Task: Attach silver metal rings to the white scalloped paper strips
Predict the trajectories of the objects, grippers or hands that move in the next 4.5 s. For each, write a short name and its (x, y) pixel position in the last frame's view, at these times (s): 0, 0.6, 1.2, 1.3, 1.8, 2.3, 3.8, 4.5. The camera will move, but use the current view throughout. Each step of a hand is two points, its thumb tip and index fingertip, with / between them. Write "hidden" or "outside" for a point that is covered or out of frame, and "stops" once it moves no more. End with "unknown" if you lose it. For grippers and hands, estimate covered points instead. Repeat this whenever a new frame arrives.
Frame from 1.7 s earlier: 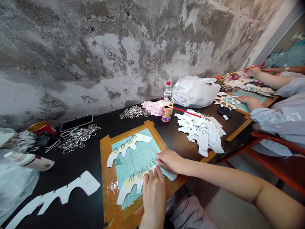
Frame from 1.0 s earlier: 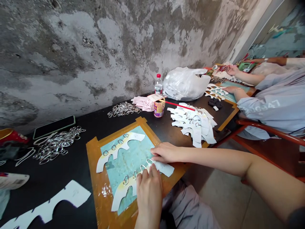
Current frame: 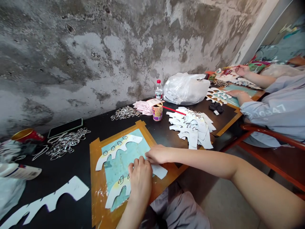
white scalloped strip with metal rings: (129, 181) (141, 174) (140, 176) (141, 176) (136, 176) (139, 176) (144, 174) (143, 175)
left hand: (145, 165)/(147, 167) (137, 165)/(139, 164) (141, 164)/(145, 166) (141, 164)/(146, 166) (139, 162)/(144, 162) (144, 165)/(144, 168) (141, 172)/(143, 173) (139, 176)/(144, 175)
right hand: (148, 160)/(151, 161) (148, 160)/(150, 160) (147, 160)/(150, 160) (147, 160)/(150, 160) (147, 160)/(150, 160) (147, 160)/(150, 160) (148, 161)/(150, 160) (147, 164)/(146, 165)

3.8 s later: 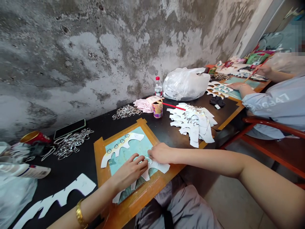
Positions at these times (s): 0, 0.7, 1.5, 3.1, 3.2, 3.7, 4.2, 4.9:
white scalloped strip with metal rings: (147, 169) (146, 170) (148, 170) (142, 172) (141, 172) (141, 173) (145, 171) (146, 172)
left hand: (144, 168)/(146, 169) (142, 171)/(147, 170) (148, 164)/(148, 168) (142, 162)/(144, 163) (140, 162)/(145, 163) (135, 166)/(147, 165) (138, 167)/(147, 167) (142, 170)/(151, 168)
right hand: (150, 157)/(152, 156) (149, 160)/(148, 161) (152, 164)/(153, 161) (157, 161)/(148, 165) stops

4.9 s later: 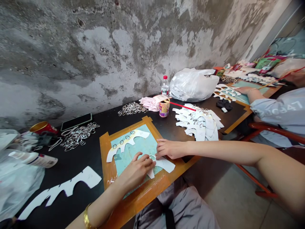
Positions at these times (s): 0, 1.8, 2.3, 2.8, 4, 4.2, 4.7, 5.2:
white scalloped strip with metal rings: (151, 170) (130, 179) (142, 171) (143, 171) (150, 169) (151, 166) (143, 171) (158, 190)
left hand: (148, 168)/(156, 166) (155, 170)/(156, 168) (175, 197)/(180, 192) (149, 175)/(155, 171) (146, 168)/(155, 167) (148, 169)/(156, 168) (145, 197)/(148, 193) (158, 194)/(158, 191)
right hand: (163, 155)/(158, 162) (158, 155)/(152, 153) unknown

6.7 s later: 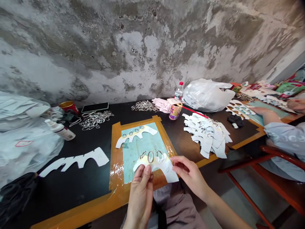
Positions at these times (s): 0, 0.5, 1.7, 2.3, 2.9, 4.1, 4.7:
white scalloped strip with metal rings: (154, 163) (148, 159) (138, 166) (142, 161) stops
left hand: (150, 166)/(143, 166) (150, 162)/(146, 161) (139, 187)/(131, 191) (147, 161)/(142, 151) (144, 162)/(142, 150) (145, 159)/(141, 148) (146, 160)/(141, 147)
right hand: (173, 168)/(169, 162) (157, 157)/(153, 156) (145, 155)/(147, 157) (144, 156)/(147, 158) (144, 156)/(146, 157) (144, 160)/(148, 158) (145, 160)/(148, 157)

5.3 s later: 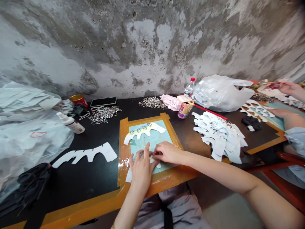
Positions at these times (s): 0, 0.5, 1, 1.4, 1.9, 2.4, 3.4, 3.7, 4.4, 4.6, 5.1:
left hand: (155, 158)/(150, 144) (154, 159)/(150, 144) (152, 160)/(151, 146) (153, 163)/(150, 157) (150, 160)/(155, 155) (153, 161)/(151, 149) (148, 165)/(156, 162) (149, 161)/(154, 157) (147, 168)/(158, 158) (146, 170)/(159, 159) (143, 169)/(151, 160)
right hand: (154, 157)/(154, 157) (154, 158)/(155, 160) (154, 159)/(156, 161) (155, 161)/(157, 164) (155, 162)/(156, 166) (156, 162)/(158, 166) (155, 155)/(158, 156) (156, 158)/(157, 158) (155, 151)/(159, 155) (153, 155)/(159, 157) (157, 151)/(157, 158)

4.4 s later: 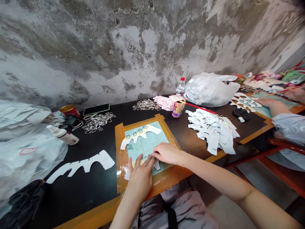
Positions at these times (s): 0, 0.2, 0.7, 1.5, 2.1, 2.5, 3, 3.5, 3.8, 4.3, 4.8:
left hand: (146, 170)/(156, 159) (146, 172)/(157, 159) (142, 171)/(150, 162) (151, 159)/(150, 150) (154, 158)/(148, 152) (154, 158)/(148, 155) (155, 158)/(147, 154) (155, 159)/(148, 156) (155, 158)/(149, 153) (155, 157)/(149, 151) (171, 201)/(171, 202)
right hand: (152, 152)/(157, 155) (151, 156)/(157, 158) (155, 152)/(155, 158) (154, 158)/(157, 159) (155, 157)/(154, 158) (153, 146)/(148, 147) (150, 153)/(151, 153) (150, 152)/(151, 152) (152, 154)/(153, 153) (151, 151)/(153, 152) (167, 157)/(159, 146)

